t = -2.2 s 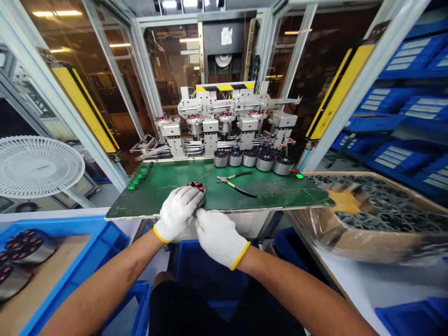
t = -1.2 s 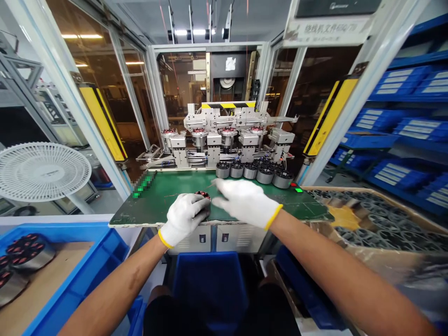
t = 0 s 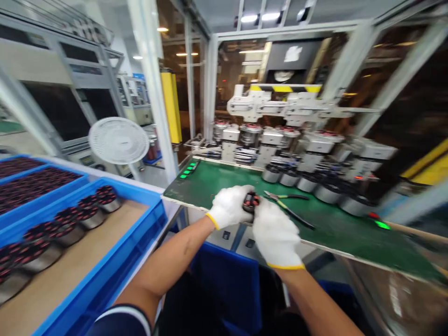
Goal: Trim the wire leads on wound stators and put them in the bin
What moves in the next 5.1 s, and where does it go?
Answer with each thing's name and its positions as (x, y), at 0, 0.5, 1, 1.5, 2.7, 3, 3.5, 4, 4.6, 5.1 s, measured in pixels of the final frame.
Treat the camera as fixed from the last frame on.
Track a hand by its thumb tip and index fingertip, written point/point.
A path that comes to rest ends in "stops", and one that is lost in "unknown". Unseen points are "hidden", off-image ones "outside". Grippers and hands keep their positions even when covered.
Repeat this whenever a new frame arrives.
left hand: (254, 214)/(254, 192) (251, 216)/(252, 191) (252, 216)/(254, 192) (248, 216)/(256, 196) (237, 211)/(251, 193) (240, 213)/(251, 195) (242, 209)/(241, 196) (248, 190)/(248, 191) (251, 209)/(253, 196) (252, 209)/(256, 197)
right hand: (259, 210)/(261, 204) (261, 203)/(257, 212) (266, 202)/(253, 220) (254, 215)/(247, 221) (286, 218)/(275, 209) (251, 206)/(250, 201) (258, 191)/(259, 192) (254, 218)/(247, 209) (246, 218)/(243, 223) (277, 193)/(269, 187)

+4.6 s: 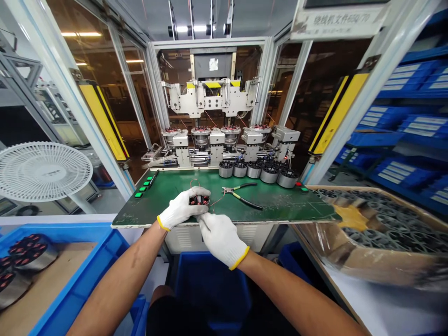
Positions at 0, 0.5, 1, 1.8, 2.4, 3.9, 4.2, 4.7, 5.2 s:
left hand: (207, 208)/(209, 196) (208, 208)/(211, 196) (209, 207)/(207, 190) (199, 225)/(210, 220) (212, 192)/(217, 189) (206, 208)/(203, 205) (200, 218)/(198, 188) (204, 213)/(201, 190) (203, 214)/(202, 191)
right hand: (203, 219)/(204, 224) (226, 187)/(221, 183) (218, 204)/(215, 200) (217, 203)/(215, 202) (210, 227)/(208, 223) (215, 215)/(216, 216) (191, 265)/(178, 241) (210, 206)/(211, 200) (211, 207)/(212, 207)

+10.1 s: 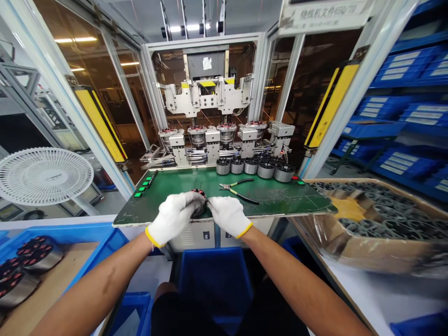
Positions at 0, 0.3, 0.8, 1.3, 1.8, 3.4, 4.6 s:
left hand: (197, 201)/(204, 202) (210, 190)/(213, 191) (198, 208)/(203, 205) (202, 201)/(202, 200) (202, 204)/(201, 199) (200, 210)/(201, 189) (198, 209)/(187, 187)
right hand: (210, 204)/(213, 207) (206, 221)/(205, 219) (202, 213)/(203, 211) (207, 219)/(208, 218) (211, 208)/(213, 211) (209, 195)/(206, 209) unknown

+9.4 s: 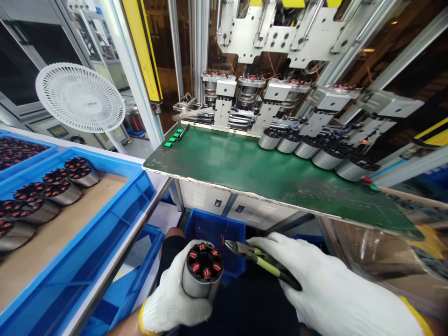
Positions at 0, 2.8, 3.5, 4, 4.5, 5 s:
copper-wound metal stator: (203, 270) outside (94, 166) (105, 166) (105, 161) (105, 157)
green-and-black wire cutters: (260, 259) (239, 153) (242, 155) (242, 161) (238, 143) (232, 122)
left hand: (201, 306)/(204, 253) (42, 225)/(23, 200) (111, 177)/(102, 162) (118, 173)/(102, 165) unknown
right hand: (289, 279)/(252, 241) (238, 158)/(241, 149) (242, 160)/(245, 151) (245, 165)/(246, 153) unknown

